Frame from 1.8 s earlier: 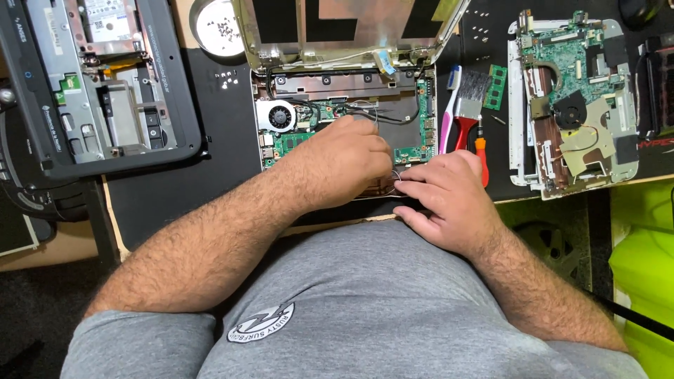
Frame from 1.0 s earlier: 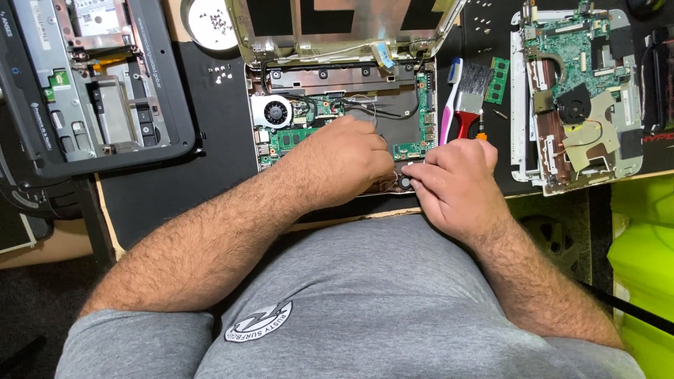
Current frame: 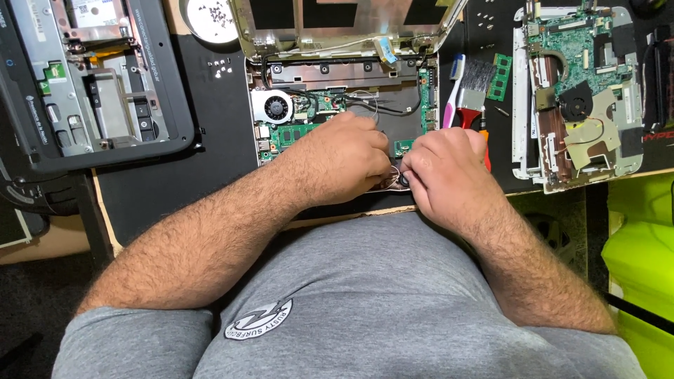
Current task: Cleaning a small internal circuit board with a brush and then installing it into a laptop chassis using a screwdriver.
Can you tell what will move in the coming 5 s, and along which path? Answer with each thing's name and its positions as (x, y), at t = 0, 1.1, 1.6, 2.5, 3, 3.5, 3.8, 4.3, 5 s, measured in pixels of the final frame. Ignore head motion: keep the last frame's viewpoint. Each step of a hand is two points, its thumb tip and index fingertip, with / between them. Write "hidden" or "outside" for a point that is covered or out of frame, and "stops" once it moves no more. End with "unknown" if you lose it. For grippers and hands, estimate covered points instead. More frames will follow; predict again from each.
left hand: (380, 177)/(381, 170) (374, 184)/(382, 174) (373, 183)/(385, 177) (376, 180)/(388, 168) (376, 179)/(385, 168) (376, 179)/(382, 166) (376, 180)/(380, 167) (375, 180)/(379, 168) (261, 81)/(261, 86)
right hand: (404, 172)/(409, 168) (408, 173)/(411, 171) (422, 158)/(424, 146) (407, 151)/(411, 154) (409, 154)/(411, 154) (408, 157)/(413, 156) (413, 160)/(417, 159) (404, 159)/(409, 157) (438, 169)/(441, 172)

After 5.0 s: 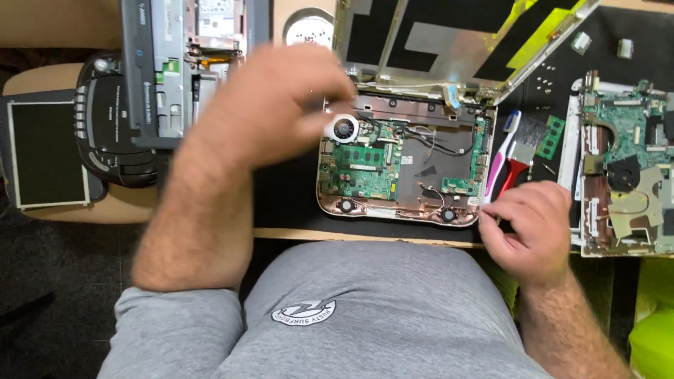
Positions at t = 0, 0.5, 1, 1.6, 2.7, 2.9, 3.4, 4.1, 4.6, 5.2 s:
round metal screw tin: (311, 31) (311, 31) (311, 35) (278, 21) (396, 161) (389, 163) (386, 168) stops
red and orange screwdriver: (529, 190) (529, 190) (529, 190) (529, 190) (558, 182) (518, 156) (446, 161) (436, 162) (436, 162) (453, 169)
left hand: (351, 104)/(351, 108) (292, 66)/(297, 48) (302, 61)/(299, 51) (256, 36)/(254, 51) (362, 165)/(359, 174) (360, 169)/(355, 176) (367, 190)/(365, 165) (382, 174)/(375, 158) (384, 166)/(376, 154) (400, 177)/(392, 156)
right hand: (482, 210)/(484, 214) (501, 213)/(501, 218) (495, 215)/(500, 218) (505, 211)/(510, 218) (540, 193)/(558, 193) (521, 170)/(533, 149) (444, 168)/(453, 151) (433, 166)/(440, 151) (433, 165)/(440, 150) (457, 176)/(462, 162)

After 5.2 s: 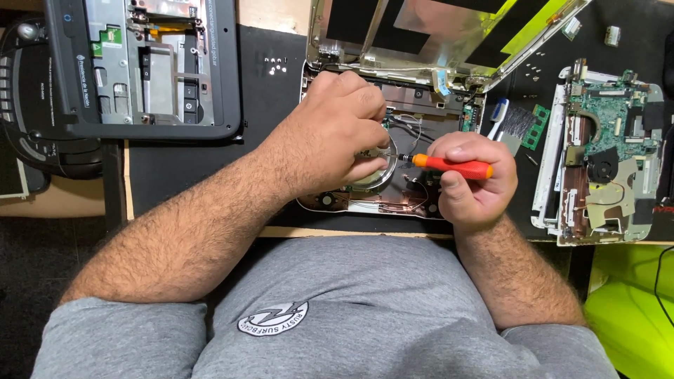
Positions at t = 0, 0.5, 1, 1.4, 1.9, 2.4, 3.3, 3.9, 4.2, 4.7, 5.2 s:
red and orange screwdriver: (442, 164) (441, 166) (459, 176) (535, 109) (515, 105) (510, 104) stops
left hand: (384, 170)/(376, 147) (389, 154)/(378, 156) (388, 182)/(397, 147) (385, 183)/(390, 151) (384, 179)/(390, 147) (383, 179)/(386, 147) (383, 180)/(382, 150) (384, 180)/(385, 149) (383, 182)/(382, 156) (383, 182)/(386, 154) (384, 182)/(389, 153)
right hand: (447, 172)/(452, 157) (445, 175)/(450, 159) (449, 193)/(466, 166) (530, 109)/(589, 112) (507, 104)/(554, 100) (508, 104)/(548, 97) (511, 98)/(539, 106) (526, 102)/(545, 112) (524, 102)/(536, 100) (514, 91)/(546, 116) (528, 96)/(539, 104)

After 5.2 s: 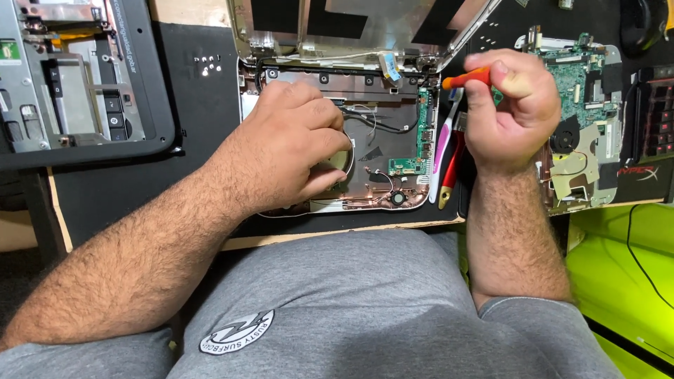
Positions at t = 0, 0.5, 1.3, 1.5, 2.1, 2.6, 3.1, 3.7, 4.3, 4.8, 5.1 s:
right hand: (478, 75)/(490, 83) (476, 77)/(501, 80) (458, 75)/(487, 83) (469, 63)/(492, 71) (453, 68)/(489, 79) (469, 73)/(499, 76) (456, 75)/(495, 78) (467, 69)/(492, 70) (476, 81)/(499, 78) (455, 76)/(487, 79) (460, 69)/(499, 65)

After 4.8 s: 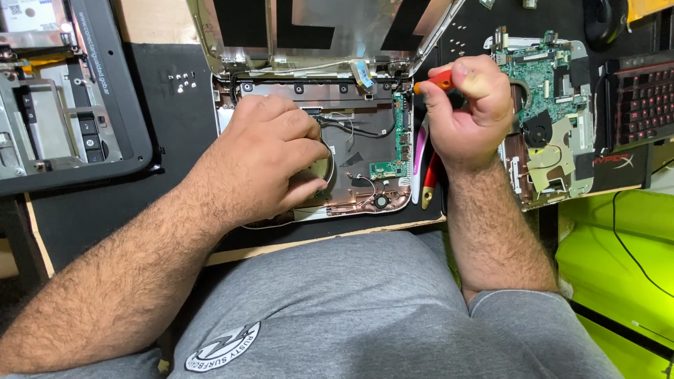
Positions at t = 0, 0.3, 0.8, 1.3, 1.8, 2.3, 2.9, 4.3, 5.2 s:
red and orange screwdriver: (434, 83) (439, 78) (429, 81) (442, 81) (383, 157) (343, 159) (346, 157) (340, 164) (307, 189)
left hand: (322, 185)/(319, 157) (322, 185)/(321, 156) (321, 184)/(316, 153) (261, 117)/(280, 104) (267, 121)/(277, 124) (272, 122)/(274, 121) (287, 137)/(282, 128) (281, 131)/(280, 122) (276, 123)/(279, 126)
right hand: (425, 78)/(455, 80) (430, 72)/(465, 66) (425, 83)/(448, 72) (445, 82)/(474, 73) (385, 171)/(427, 153) (346, 168)/(367, 151) (346, 162)/(366, 147) (346, 171)/(369, 161) (309, 199)/(318, 195)

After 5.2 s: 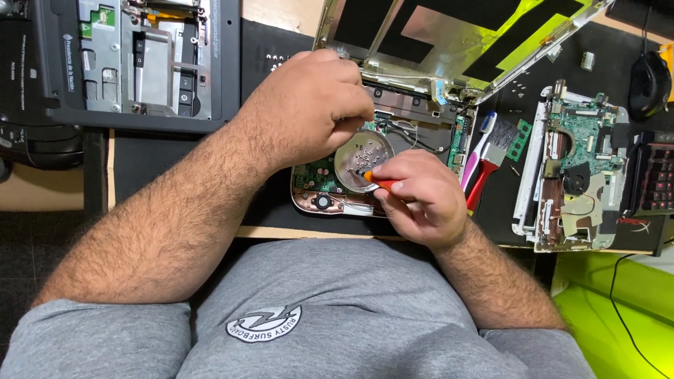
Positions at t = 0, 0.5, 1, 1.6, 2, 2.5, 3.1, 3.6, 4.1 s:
red and orange screwdriver: (381, 181) (429, 174) (431, 177) (423, 183) (422, 185) (522, 210) (489, 209) (473, 201) (470, 202)
left hand: (356, 117)/(358, 121) (361, 177)/(377, 158) (374, 165)/(373, 166) (374, 170)/(367, 171) (374, 173)/(365, 172) (385, 237)/(415, 198) (399, 253)/(422, 187) (398, 253)/(412, 188) (397, 252)/(413, 189)
right hand: (377, 192)/(395, 188) (436, 184)/(472, 175) (438, 188)/(476, 182) (429, 190)/(457, 183) (427, 195)/(449, 186) (522, 221)/(564, 205) (484, 215)/(516, 205) (466, 207)/(489, 198) (463, 207)/(483, 199)

